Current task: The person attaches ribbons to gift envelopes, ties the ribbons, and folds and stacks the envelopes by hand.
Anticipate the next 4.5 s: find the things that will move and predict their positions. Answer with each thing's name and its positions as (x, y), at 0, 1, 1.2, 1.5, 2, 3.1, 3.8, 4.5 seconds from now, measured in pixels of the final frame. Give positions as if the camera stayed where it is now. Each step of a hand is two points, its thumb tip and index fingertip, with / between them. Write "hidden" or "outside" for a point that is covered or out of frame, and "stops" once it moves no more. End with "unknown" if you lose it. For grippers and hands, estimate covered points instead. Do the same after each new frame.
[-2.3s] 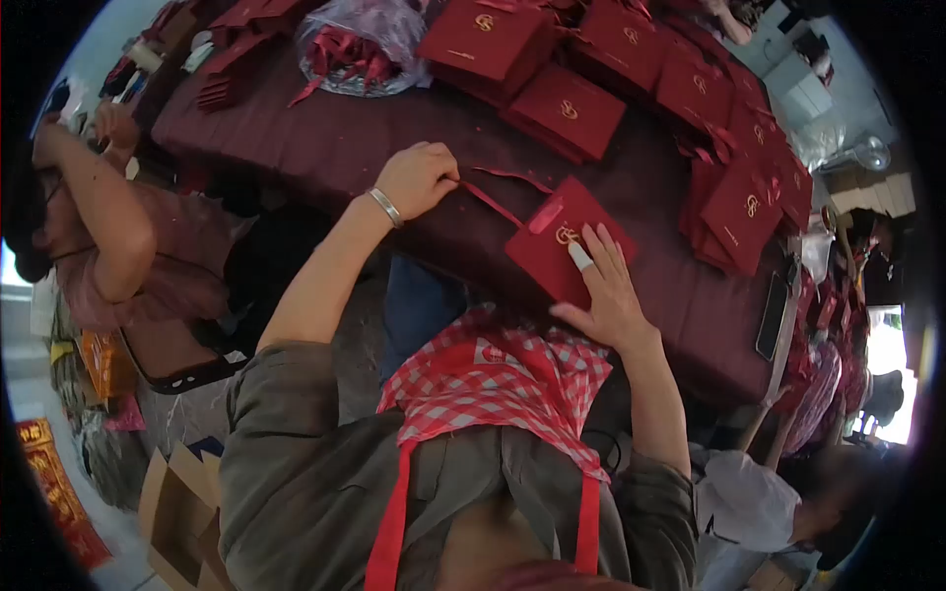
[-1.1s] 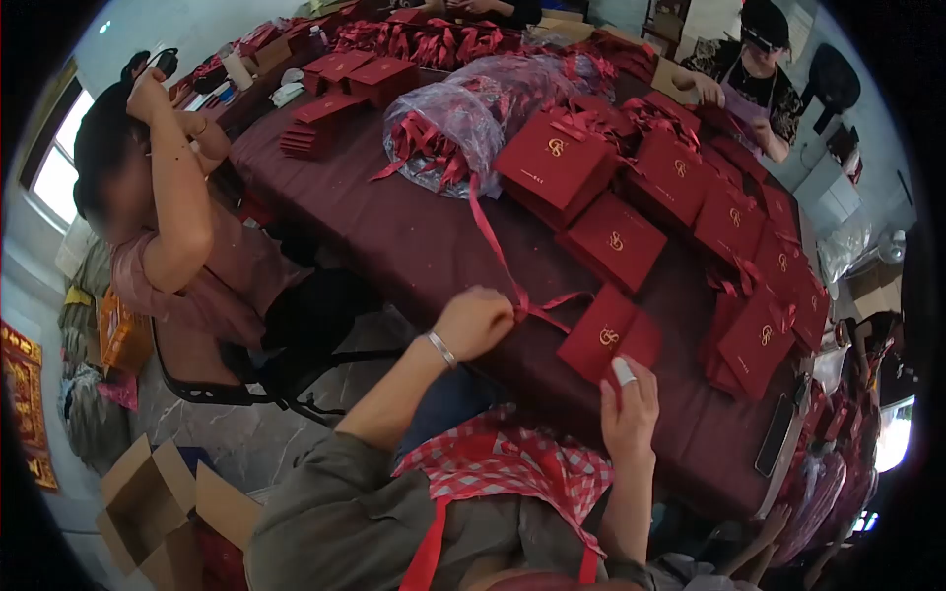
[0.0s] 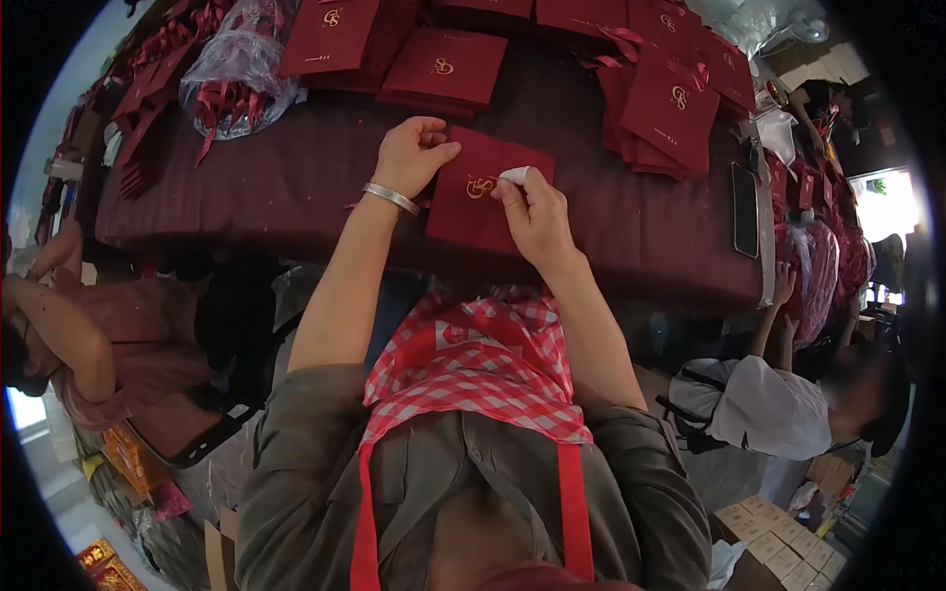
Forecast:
red gift envelope with gold logo: (488, 192) (494, 208) (493, 208) (495, 208) (495, 210) (498, 207) (500, 218) (504, 221)
red satin ribbon: (423, 205) (483, 166) (484, 165) (487, 167) (488, 167) hidden (548, 271) (473, 184)
left hand: (455, 146)/(441, 128) (462, 179)/(464, 167) (463, 181)/(466, 168) (471, 187)/(473, 170) (469, 190)/(469, 176) (465, 185)/(470, 165) (455, 183)/(471, 172) (421, 163)/(418, 158)
right hand: (504, 185)/(506, 185) (496, 170)/(498, 170) (496, 171)/(499, 171) (500, 170)/(501, 171) (500, 173)/(499, 172) (479, 176)/(484, 176) (482, 178)/(485, 172) (489, 189)/(480, 168)

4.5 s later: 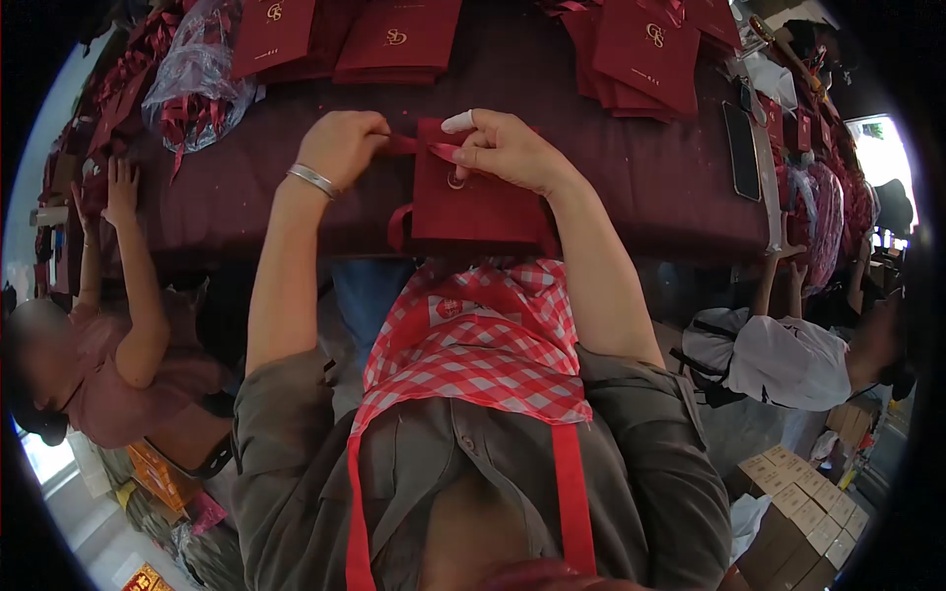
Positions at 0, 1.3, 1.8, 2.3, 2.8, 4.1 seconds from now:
red satin ribbon: (440, 151) (452, 196) (452, 170) (442, 173) (458, 152) (443, 153)
left hand: (383, 138)/(381, 134) (440, 268)/(446, 250) (444, 260)/(448, 244) (431, 248)/(427, 238) (404, 221)/(404, 197) (425, 222)/(428, 207)
right hand: (456, 154)/(446, 133) (457, 141)/(445, 123) (438, 264)/(432, 229) (450, 250)/(463, 244) (464, 192)/(467, 184) (453, 204)/(460, 200)

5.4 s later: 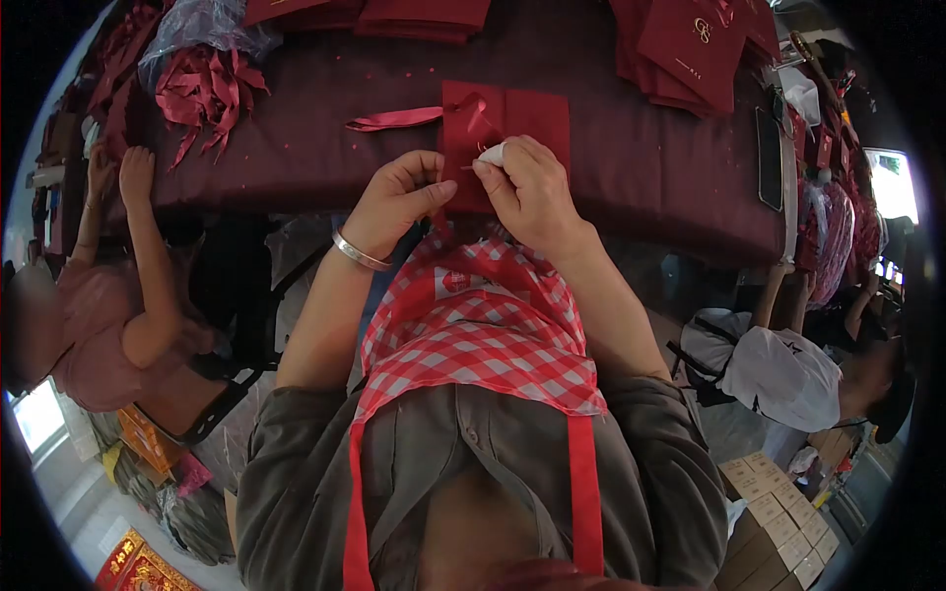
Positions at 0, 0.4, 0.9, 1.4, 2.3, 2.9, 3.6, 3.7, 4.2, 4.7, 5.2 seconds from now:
red gift envelope with gold logo: (504, 148) (506, 144) (507, 146) (494, 142) (495, 138) (708, 49) (703, 51) (701, 58) (700, 124) stops
red satin ribbon: (475, 117) (465, 114) (470, 116) (464, 118) (423, 139) hidden hidden hidden (722, 67) stops
red satin ribbon: hidden hidden hidden hidden hidden hidden hidden hidden (498, 134) (516, 153) (535, 197)
red gift envelope with gold logo: (424, 9) (424, 9) (424, 9) (424, 9) (424, 9) (424, 9) (424, 9) (424, 9) (424, 9) (424, 9) outside
left hand: (451, 188)/(450, 172) (453, 189)/(455, 163) (443, 182)/(450, 167) (412, 172)/(409, 164) (321, 178)/(316, 174) (315, 181)/(304, 177) (229, 133)/(221, 131) (221, 137)/(215, 140) (486, 127)/(487, 119) (508, 130)/(519, 127) (427, 23)/outside
right hand: (483, 166)/(490, 165) (468, 170)/(478, 171) (475, 177)/(479, 164) (483, 189)/(486, 151) (481, 208)/(479, 142) (757, 57)/(774, 61) (727, 66)/(755, 72) (731, 68)/(756, 69) (549, 146)/(551, 121) (526, 161)/(529, 148) (558, 140)/(568, 132)

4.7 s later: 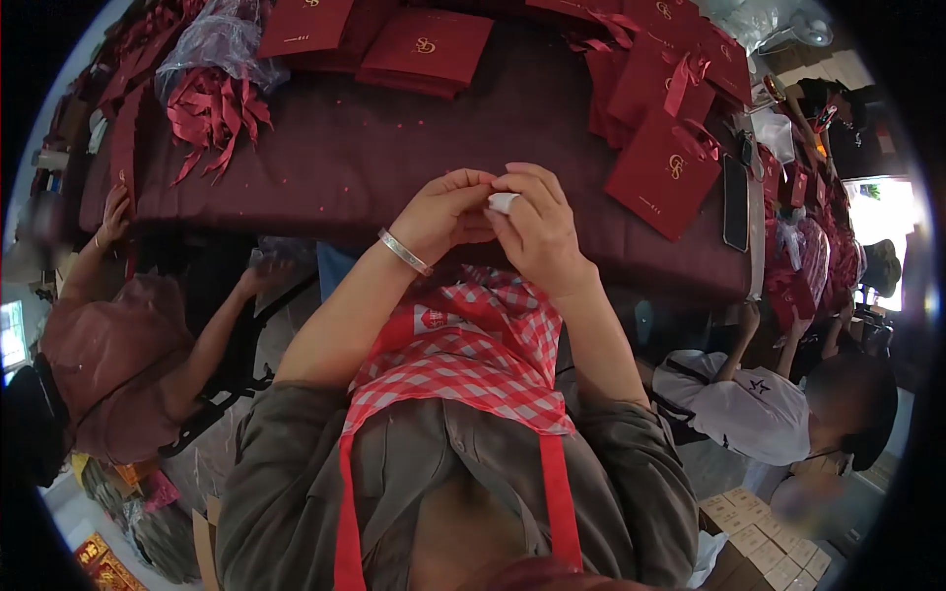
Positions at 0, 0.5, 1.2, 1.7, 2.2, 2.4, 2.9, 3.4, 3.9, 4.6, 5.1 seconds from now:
red satin ribbon: (489, 204) (505, 244) (538, 241) (539, 276) (538, 289) (536, 291) hidden hidden hidden hidden hidden
red gift envelope with gold logo: (426, 46) (429, 44) (457, 205) (473, 178) stops
left hand: (483, 182)/(493, 180) (421, 76)/(431, 42) (424, 236)/(438, 227) (425, 177)/(423, 152) (424, 172)/(424, 171) (422, 171)/(422, 172) (420, 167)/(419, 166) (421, 169)/(423, 168) (420, 171)/(418, 169) stops
right hand: (497, 212)/(499, 200) (529, 192)/(538, 185) (586, 170)/(591, 176) (528, 183)/(540, 182) (526, 198)/(536, 194) (525, 195)/(536, 191) (521, 194)/(534, 192) (525, 193)/(534, 192) (523, 192)/(533, 192) (525, 198)/(535, 195) (528, 192)/(534, 182)

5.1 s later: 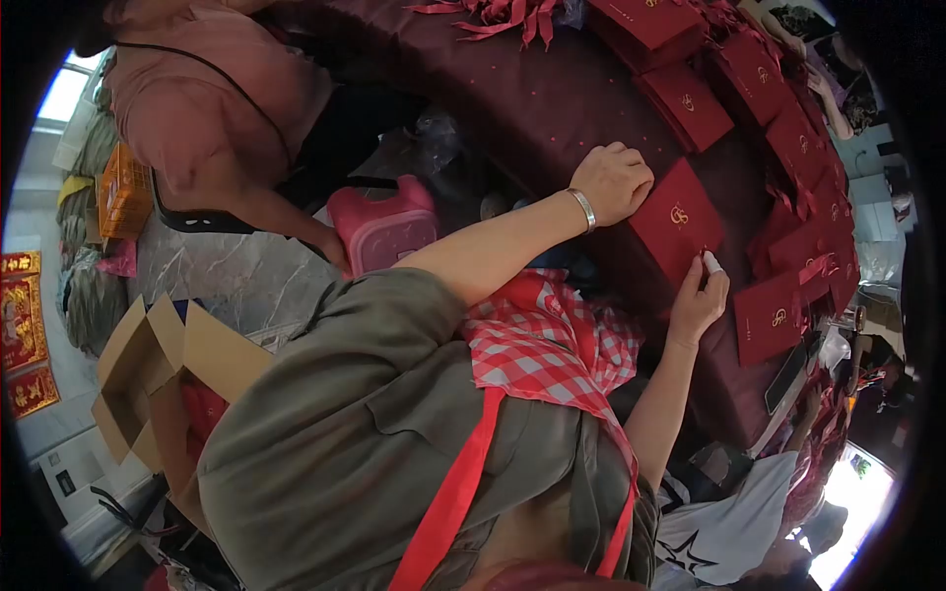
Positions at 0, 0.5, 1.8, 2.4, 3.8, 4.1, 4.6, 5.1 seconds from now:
left hand: (645, 185)/(643, 186) (645, 185)/(643, 185) (644, 188)/(643, 188) (645, 191)/(648, 188) (684, 192)/(673, 181) (684, 192)/(675, 184) (689, 197)/(685, 190) (683, 188)/(680, 187)
right hand: (699, 259)/(706, 256) (700, 260)/(706, 256) (697, 261)/(706, 256) (700, 236)/(705, 232) (693, 234)/(700, 231) (695, 233)/(701, 231) (696, 235)/(703, 232) (690, 200)/(692, 199)

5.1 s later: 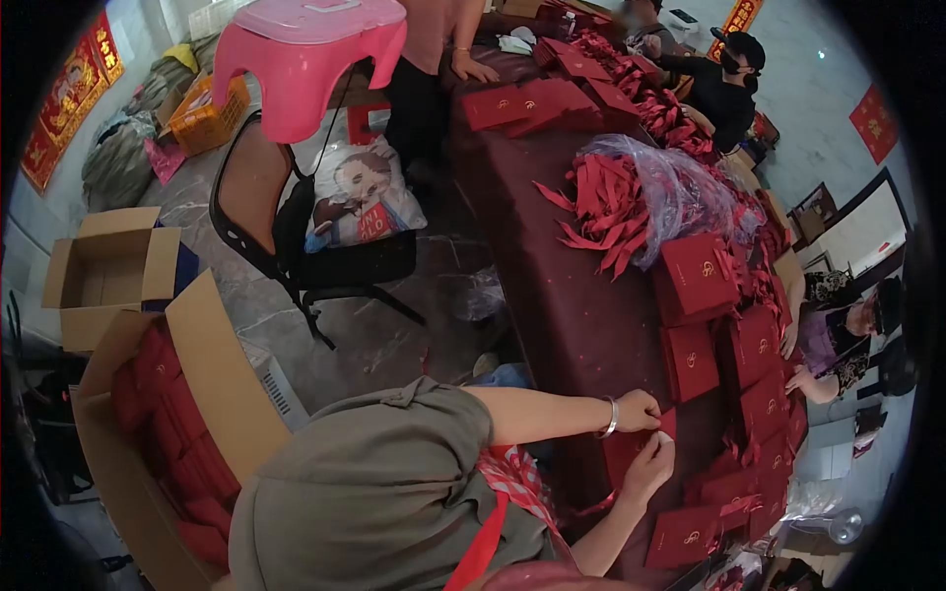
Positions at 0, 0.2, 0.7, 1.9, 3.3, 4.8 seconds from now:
red satin ribbon: (597, 505) (598, 501) (613, 492) (623, 476) (609, 474) (609, 478)

